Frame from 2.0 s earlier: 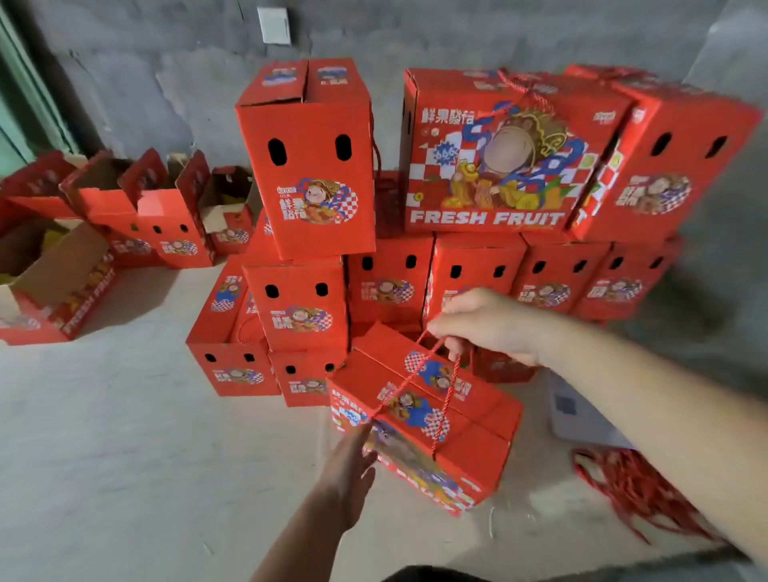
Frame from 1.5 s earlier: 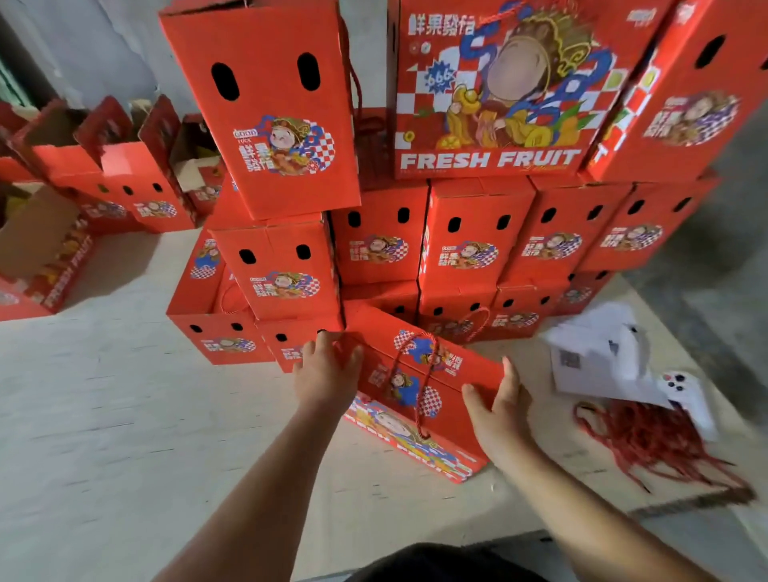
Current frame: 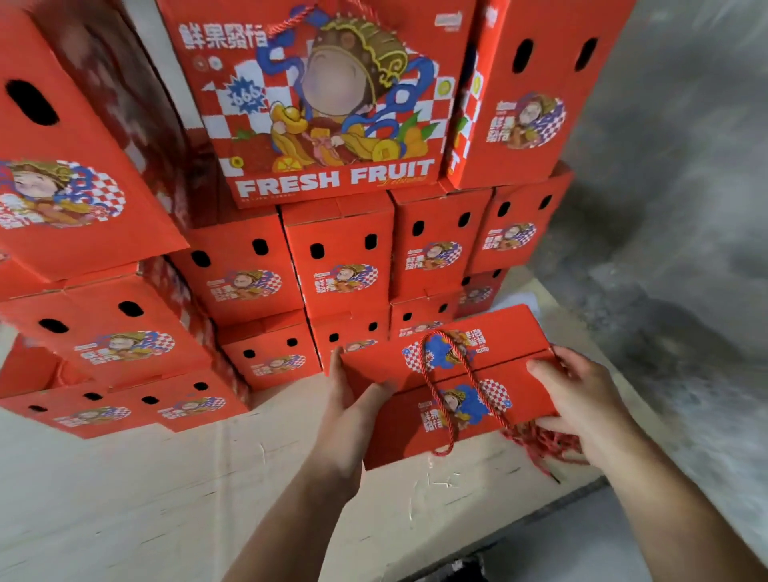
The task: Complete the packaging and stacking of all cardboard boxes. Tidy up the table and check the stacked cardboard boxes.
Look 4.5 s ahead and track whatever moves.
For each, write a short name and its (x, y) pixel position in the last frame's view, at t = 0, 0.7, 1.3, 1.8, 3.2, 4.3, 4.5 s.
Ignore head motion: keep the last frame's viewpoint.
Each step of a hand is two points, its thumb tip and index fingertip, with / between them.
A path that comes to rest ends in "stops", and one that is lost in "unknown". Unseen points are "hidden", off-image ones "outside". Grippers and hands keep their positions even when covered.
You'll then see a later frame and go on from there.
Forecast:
red fruit gift box: (444, 386) (451, 348) (451, 349) (440, 357) stops
left hand: (396, 380)/(363, 340) (411, 329)/(394, 307) (418, 399)/(374, 363) (55, 536)/(60, 495) outside outside outside
right hand: (526, 358)/(529, 346) (511, 323)/(508, 311) (487, 362)/(521, 344) (25, 581)/(30, 543) outside outside outside

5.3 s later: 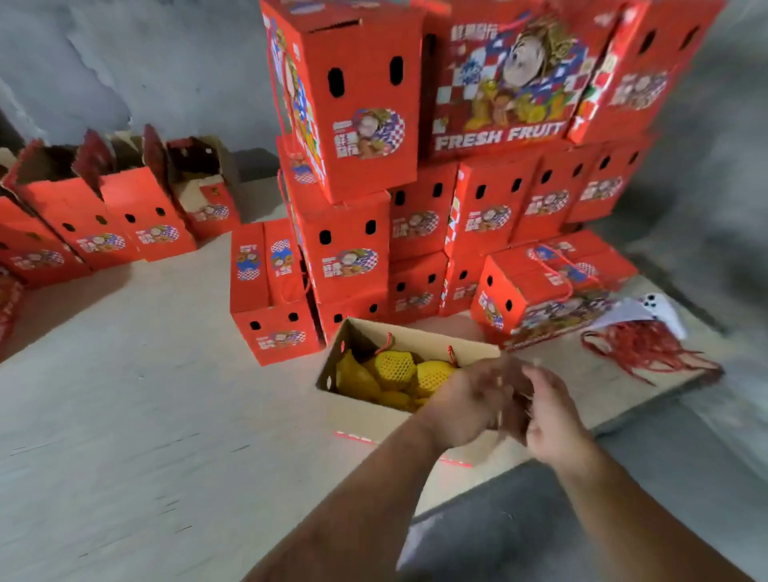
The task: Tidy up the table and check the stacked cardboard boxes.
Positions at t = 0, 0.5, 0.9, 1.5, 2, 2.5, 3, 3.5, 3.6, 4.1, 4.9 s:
red fruit gift box: (408, 390) (425, 387) (432, 378) (428, 376) (440, 373) (428, 379) (421, 377) (424, 373) (424, 373) (435, 375) (439, 375)
left hand: (499, 391)/(510, 374) (350, 374)/(361, 380) (359, 385)/(363, 378) (285, 375)/(281, 362) (395, 362)/(398, 342) (382, 331)/(367, 346) (368, 344)/(329, 314) (369, 353)/(322, 326) (370, 351)/(343, 326) (377, 327)/(375, 333) (429, 371)/(395, 320)
right hand: (520, 367)/(506, 368) (502, 392)/(493, 406) (501, 353)/(502, 365) (498, 329)/(492, 349) (542, 312)/(535, 301) (467, 333)/(465, 327) (457, 319)/(464, 289) (470, 314)/(484, 274) (475, 312)/(477, 283) (482, 301)/(480, 311) (458, 356)/(452, 304)

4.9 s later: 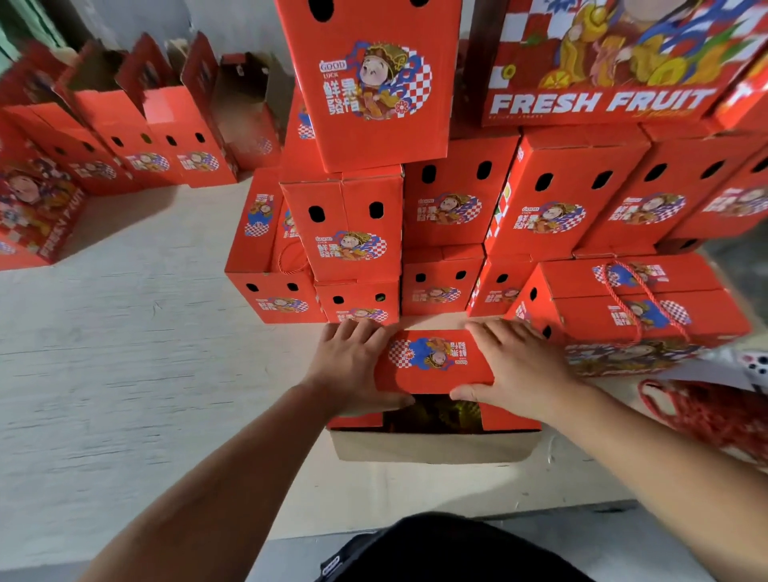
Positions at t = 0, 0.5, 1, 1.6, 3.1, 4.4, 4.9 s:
red fruit gift box: (434, 394) (433, 394) (434, 394) (434, 411) (431, 393) (437, 397) (437, 415)
left hand: (413, 396)/(396, 322) (407, 372)/(401, 318) (414, 376)/(399, 318) (366, 358)/(330, 333) (414, 437)/(385, 358) (389, 380)/(378, 385) (390, 404)/(389, 371)
right hand: (451, 392)/(470, 318) (450, 373)/(463, 321) (448, 375)/(464, 311) (513, 413)/(526, 391) (455, 444)/(480, 377) (471, 365)/(462, 319) (458, 386)/(480, 318)

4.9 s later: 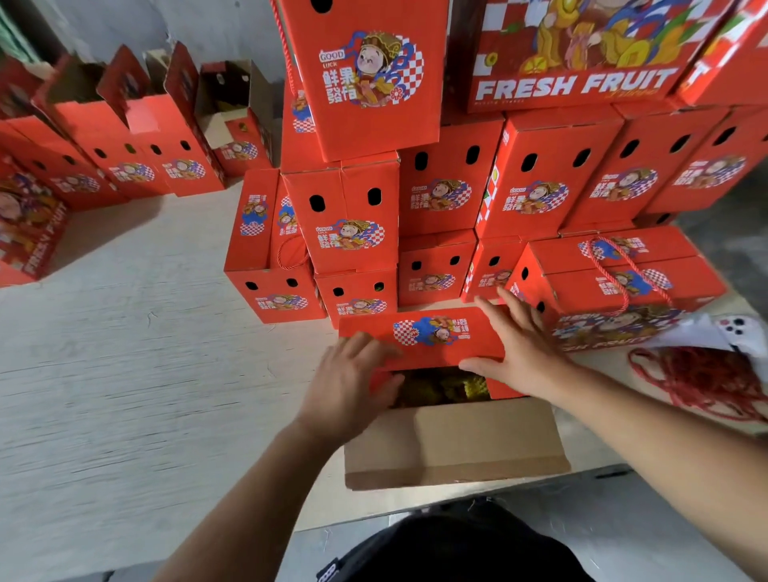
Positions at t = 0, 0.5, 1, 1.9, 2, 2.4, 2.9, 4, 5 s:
red fruit gift box: (444, 390) (443, 387) (441, 385) (441, 390) (440, 391) (443, 390) (440, 374) stops
left hand: (398, 383)/(395, 352) (398, 356)/(384, 309) (412, 367)/(389, 307) (410, 354)/(385, 301) (396, 349)/(364, 301) (378, 343)/(347, 321) (363, 341)/(351, 325) (440, 415)/(405, 329) (422, 416)/(407, 323)
right hand: (462, 361)/(476, 297) (472, 355)/(515, 290) (472, 349)/(486, 313) (459, 359)/(456, 302) (465, 361)/(474, 302) (518, 384)/(515, 385) (520, 372)/(532, 366) (462, 411)/(480, 314) (464, 409)/(465, 319)

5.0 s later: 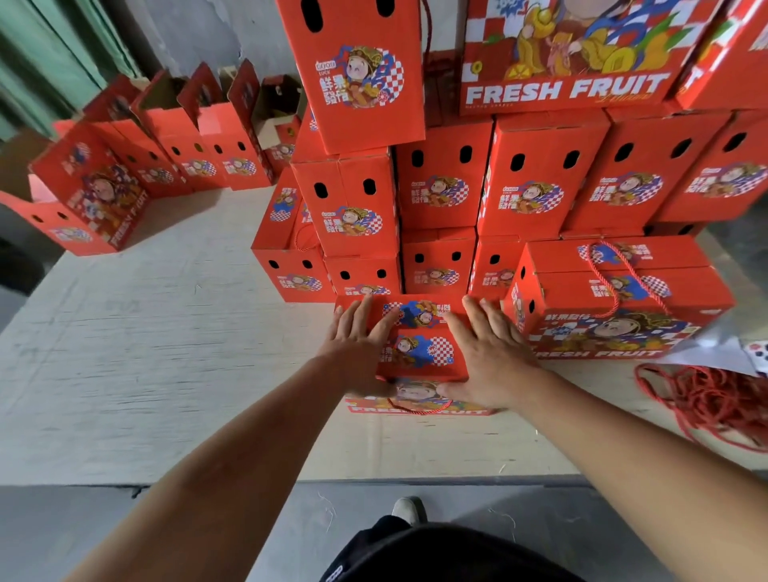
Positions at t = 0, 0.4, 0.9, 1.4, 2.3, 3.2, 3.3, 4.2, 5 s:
red fruit gift box: (420, 354) (419, 355) (417, 353) (403, 350) (391, 404) (413, 356) (407, 351) (383, 365) (396, 353)
left hand: (398, 389)/(394, 304) (397, 399)/(378, 333) (402, 389)/(391, 302) (345, 363)/(296, 343) (382, 324)/(386, 302) (382, 358)/(389, 347) (397, 346)/(396, 337) (333, 326)/(316, 343) (332, 327)/(336, 327)
right hand: (436, 386)/(447, 305) (441, 399)/(463, 334) (431, 390)/(444, 298) (394, 383)/(434, 299) (376, 320)/(360, 323) (359, 248)/(355, 273) (364, 212)/(353, 245) (416, 341)/(430, 310) (450, 319)/(464, 340)

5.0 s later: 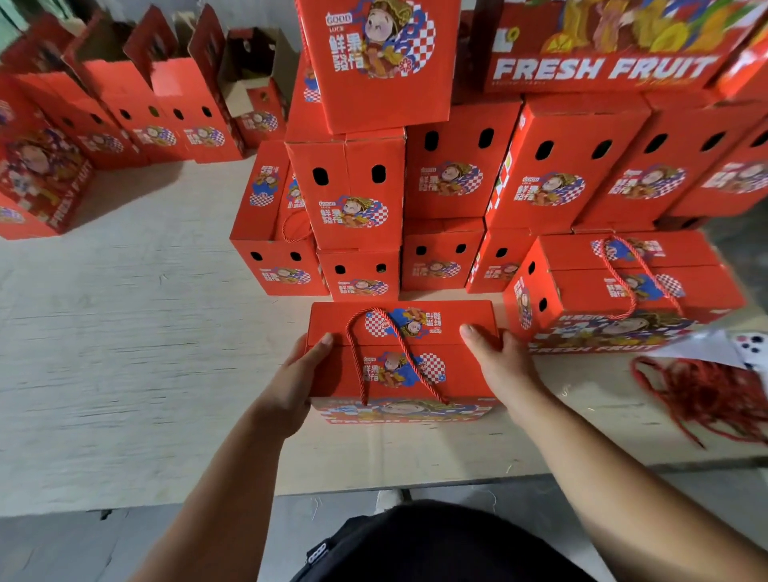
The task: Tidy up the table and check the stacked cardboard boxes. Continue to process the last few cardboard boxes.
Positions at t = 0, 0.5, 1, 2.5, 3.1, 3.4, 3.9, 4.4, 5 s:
red fruit gift box: (404, 360) (468, 337) outside (622, 238) hidden hidden hidden hidden hidden
red fruit gift box: (38, 168) (38, 168) (38, 168) (38, 168) (38, 168) (38, 168) (34, 170) (57, 175) (153, 278)
left hand: (332, 334)/(334, 331) (381, 312)/(384, 307) (606, 82)/(635, 108) (263, 322)/(268, 281) (80, 307)/(78, 268) outside outside (10, 197)/(19, 187) (117, 301)/(123, 279)
right hand: (464, 323)/(475, 343) (542, 307)/(549, 311) outside (299, 353)/(254, 289) (107, 318)/(82, 259) (4, 202)/outside outside outside (47, 277)/(60, 240)

